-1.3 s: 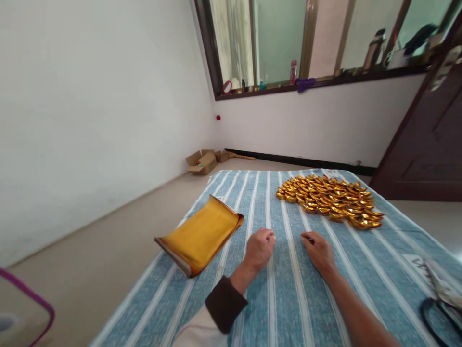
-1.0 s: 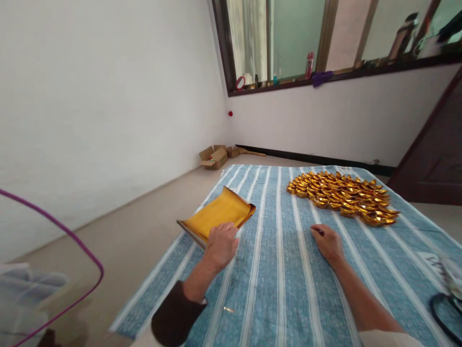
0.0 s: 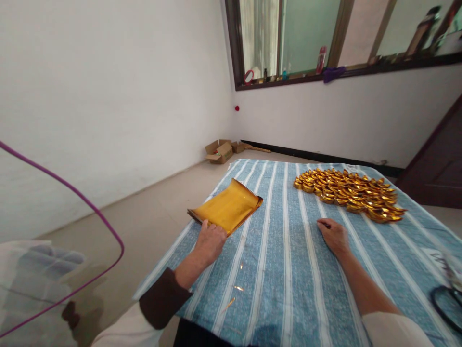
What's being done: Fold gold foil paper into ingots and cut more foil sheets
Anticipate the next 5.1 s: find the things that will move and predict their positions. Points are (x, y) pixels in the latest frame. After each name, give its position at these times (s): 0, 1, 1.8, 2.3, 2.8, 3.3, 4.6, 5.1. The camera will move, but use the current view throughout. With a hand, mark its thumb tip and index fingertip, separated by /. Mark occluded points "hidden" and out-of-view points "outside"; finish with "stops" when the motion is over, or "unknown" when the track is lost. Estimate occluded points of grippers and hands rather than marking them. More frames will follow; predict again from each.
gold foil sheet with white back: (227, 207) (227, 207) (238, 207) (278, 240) (311, 259) (309, 260) (310, 256) (305, 259)
left hand: (221, 235)/(222, 240) (222, 234)/(223, 239) (252, 231)/(246, 242) (315, 280)/(328, 267) (293, 283)/(290, 280) (292, 245)/(289, 245) (315, 254)/(313, 244) (325, 285)/(314, 261)
right hand: (319, 223)/(316, 223) (320, 222)/(317, 222) (304, 229)/(302, 220) (312, 261)/(310, 271) (357, 284)/(346, 280) (344, 246)/(334, 248) (327, 234)/(330, 225) (325, 234)/(325, 228)

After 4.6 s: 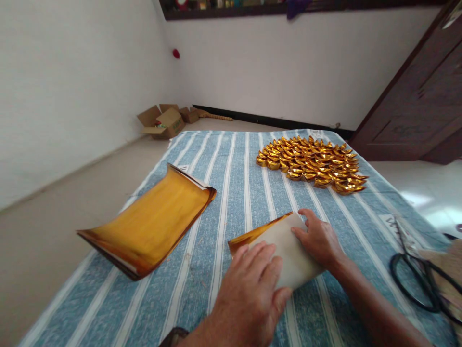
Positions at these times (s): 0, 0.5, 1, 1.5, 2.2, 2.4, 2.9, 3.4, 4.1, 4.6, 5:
gold foil sheet with white back: (278, 251) (273, 253) (272, 254) (273, 258) (271, 258) (271, 259) (271, 258) (270, 258) (271, 254) (271, 250) (270, 250)
left hand: (287, 286)/(284, 265) (298, 302)/(283, 268) (302, 309)/(281, 264) (295, 302)/(281, 262) (294, 305)/(280, 265) (294, 306)/(281, 266) (294, 307)/(281, 265) (294, 310)/(280, 264) (288, 310)/(278, 261) (280, 307)/(276, 258) (278, 306)/(275, 258)
right hand: (296, 226)/(298, 213) (293, 228)/(293, 219) (290, 230)/(290, 233) (293, 230)/(277, 219) (286, 230)/(272, 223) (286, 231)/(272, 224) (288, 230)/(273, 223) (286, 230)/(276, 230) (282, 232)/(273, 229) (272, 239)/(267, 225) (270, 238)/(266, 224)

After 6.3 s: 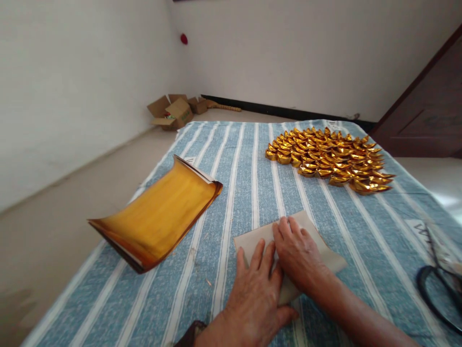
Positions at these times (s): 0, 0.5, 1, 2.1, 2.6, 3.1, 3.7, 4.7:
gold foil sheet with white back: (284, 253) (284, 253) (284, 254) (287, 256) (285, 256) (287, 257) (289, 259) (294, 267)
left hand: (294, 319)/(288, 255) (300, 313)/(287, 255) (281, 275)/(279, 250) (288, 291)/(273, 246) (286, 291)/(270, 244) (287, 288)/(270, 243) (283, 309)/(275, 242) (265, 326)/(270, 247)
right hand: (282, 239)/(275, 225) (283, 239)/(275, 226) (280, 239)/(275, 225) (270, 260)/(278, 225) (283, 258)/(286, 224) (331, 237)/(333, 215) (274, 254)/(266, 243) (364, 237)/(356, 227)

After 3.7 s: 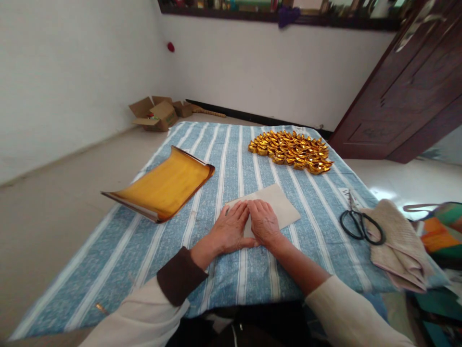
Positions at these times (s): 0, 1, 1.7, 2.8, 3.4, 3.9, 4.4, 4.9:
gold foil sheet with white back: (261, 210) (264, 213) (267, 203) (270, 197) stops
black-handled scissors: (354, 214) (354, 214) (354, 214) (354, 214) (354, 214) (345, 212) (318, 207) (290, 213)
left hand: (258, 244)/(253, 206) (246, 254)/(249, 210) (244, 231)/(250, 202) (257, 275)/(265, 241) (266, 244)/(275, 230) (283, 231)/(281, 212) (295, 210)/(293, 208) (295, 223)/(296, 224)
right hand: (252, 213)/(247, 208) (310, 198)/(307, 194) (349, 216)/(354, 215) (280, 263)/(269, 245) (332, 222)/(332, 220) (354, 223)/(356, 218) (328, 224)/(327, 211) (296, 223)/(294, 232)

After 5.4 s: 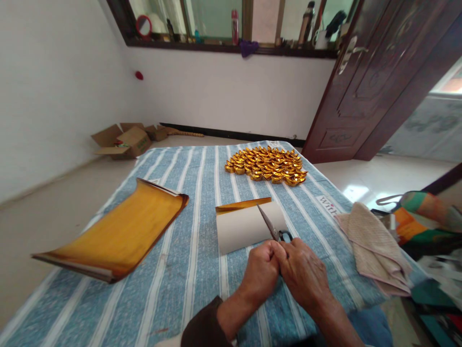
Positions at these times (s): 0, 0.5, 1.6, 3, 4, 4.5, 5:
black-handled scissors: (278, 239) (292, 235) (307, 229) (299, 230) (302, 231) stops
left hand: (283, 251)/(282, 263) (306, 263)/(308, 259) (271, 248)/(272, 232) unknown

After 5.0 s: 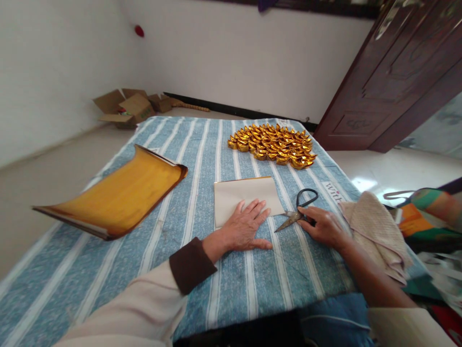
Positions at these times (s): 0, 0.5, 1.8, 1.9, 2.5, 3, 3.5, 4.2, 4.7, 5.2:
black-handled scissors: (297, 216) (296, 215) (295, 216) (296, 217) (293, 217) (292, 218) (293, 221) (288, 222) (288, 222) (285, 220)
right hand: (300, 220)/(296, 211) (298, 219)/(295, 210) (297, 220)/(294, 211) (298, 222)/(295, 213) (295, 222)/(291, 213) (294, 223)/(290, 214) (293, 227)/(291, 218) (290, 228)/(287, 222) (290, 228)/(287, 219) (287, 225)/(284, 218)

